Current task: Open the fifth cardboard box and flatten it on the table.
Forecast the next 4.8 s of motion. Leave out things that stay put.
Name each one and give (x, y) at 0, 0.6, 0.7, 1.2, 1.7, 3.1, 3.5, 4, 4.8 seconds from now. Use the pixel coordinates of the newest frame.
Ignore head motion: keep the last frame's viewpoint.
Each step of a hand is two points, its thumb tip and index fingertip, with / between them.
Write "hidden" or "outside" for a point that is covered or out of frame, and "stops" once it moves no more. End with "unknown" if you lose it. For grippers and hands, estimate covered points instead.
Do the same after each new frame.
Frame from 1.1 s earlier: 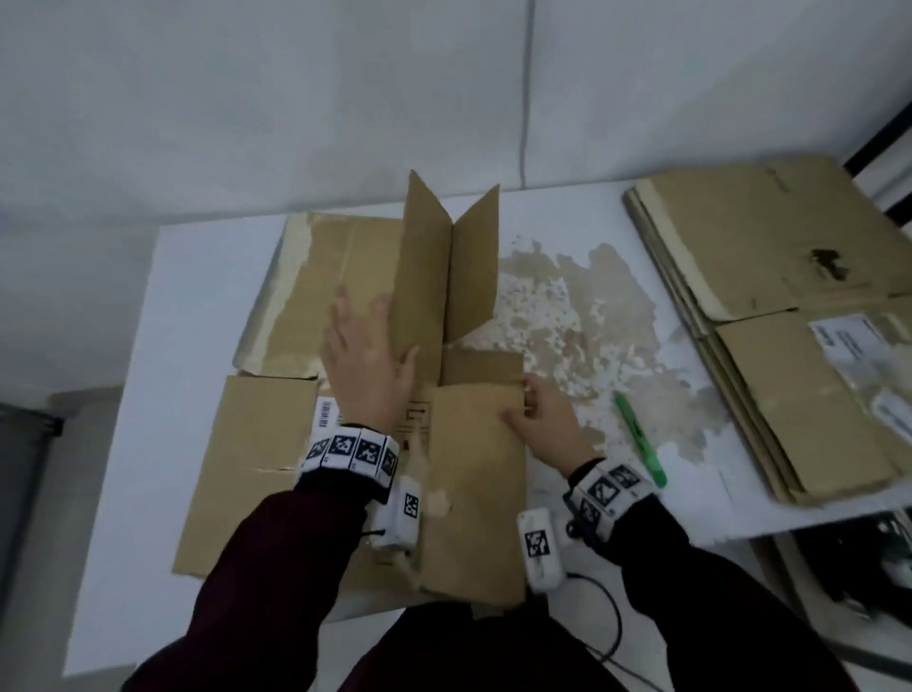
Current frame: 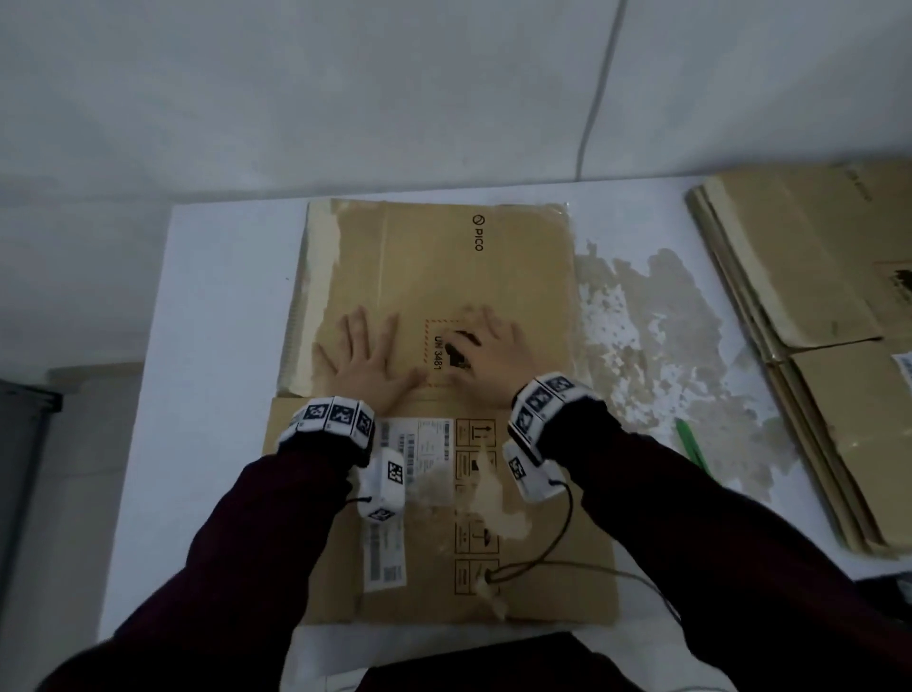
brown PICO cardboard box: (439, 407) (433, 409) (427, 414) (490, 408) (822, 347) outside outside outside outside
stack of flattened cardboard boxes: (841, 350) (841, 350) (841, 350) (841, 350) (841, 350) (841, 350) (841, 350) (897, 358) (889, 362)
left hand: (426, 366)/(392, 311) (365, 379)/(301, 351) (361, 389)/(284, 370) (361, 355)/(332, 368) (690, 289)/(655, 281) (818, 337)/(761, 319) (810, 388)/(794, 382) (884, 386)/(770, 404) (868, 372)/(765, 397)
right hand: (446, 366)/(445, 327) (560, 402)/(588, 374) (560, 416)/(589, 396) (657, 374)/(668, 359) outside outside outside outside outside

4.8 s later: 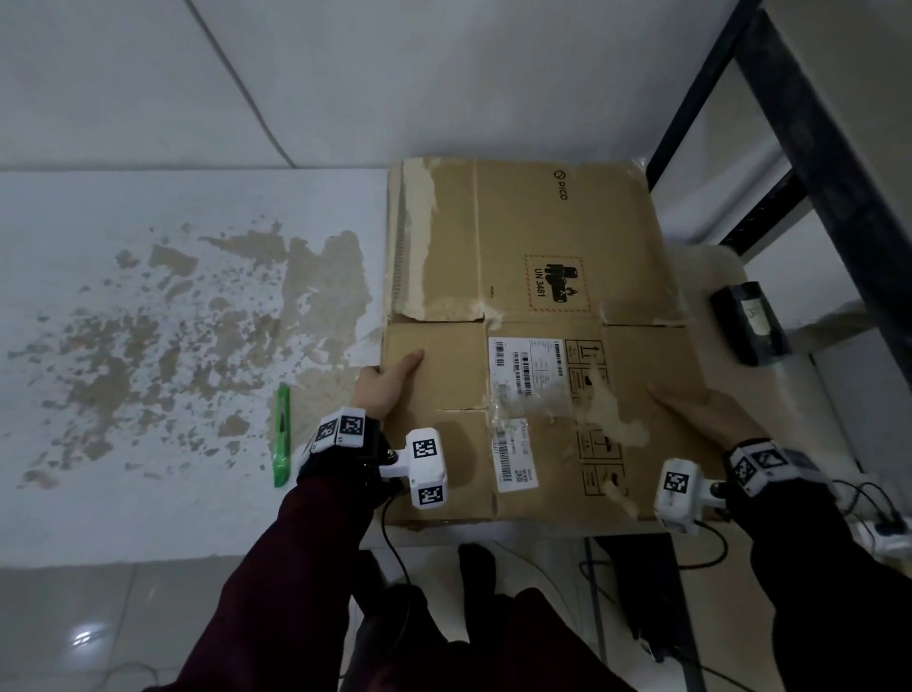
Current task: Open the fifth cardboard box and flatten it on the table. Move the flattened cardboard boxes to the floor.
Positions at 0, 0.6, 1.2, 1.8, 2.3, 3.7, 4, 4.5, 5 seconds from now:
brown PICO cardboard box: (539, 340) (537, 344) (530, 351) (394, 367) outside outside outside outside outside
stack of flattened cardboard boxes: (536, 348) (533, 355) (527, 363) (416, 363) outside outside outside outside outside
left hand: (424, 342)/(397, 372) (421, 352)/(401, 369) (405, 321)/(397, 342) (167, 393)/(186, 401) outside outside outside outside outside
right hand: (645, 380)/(671, 403) (664, 369)/(668, 381) (652, 321)/(656, 346) (541, 301)/(554, 304) (72, 325)/(92, 341) outside outside outside outside

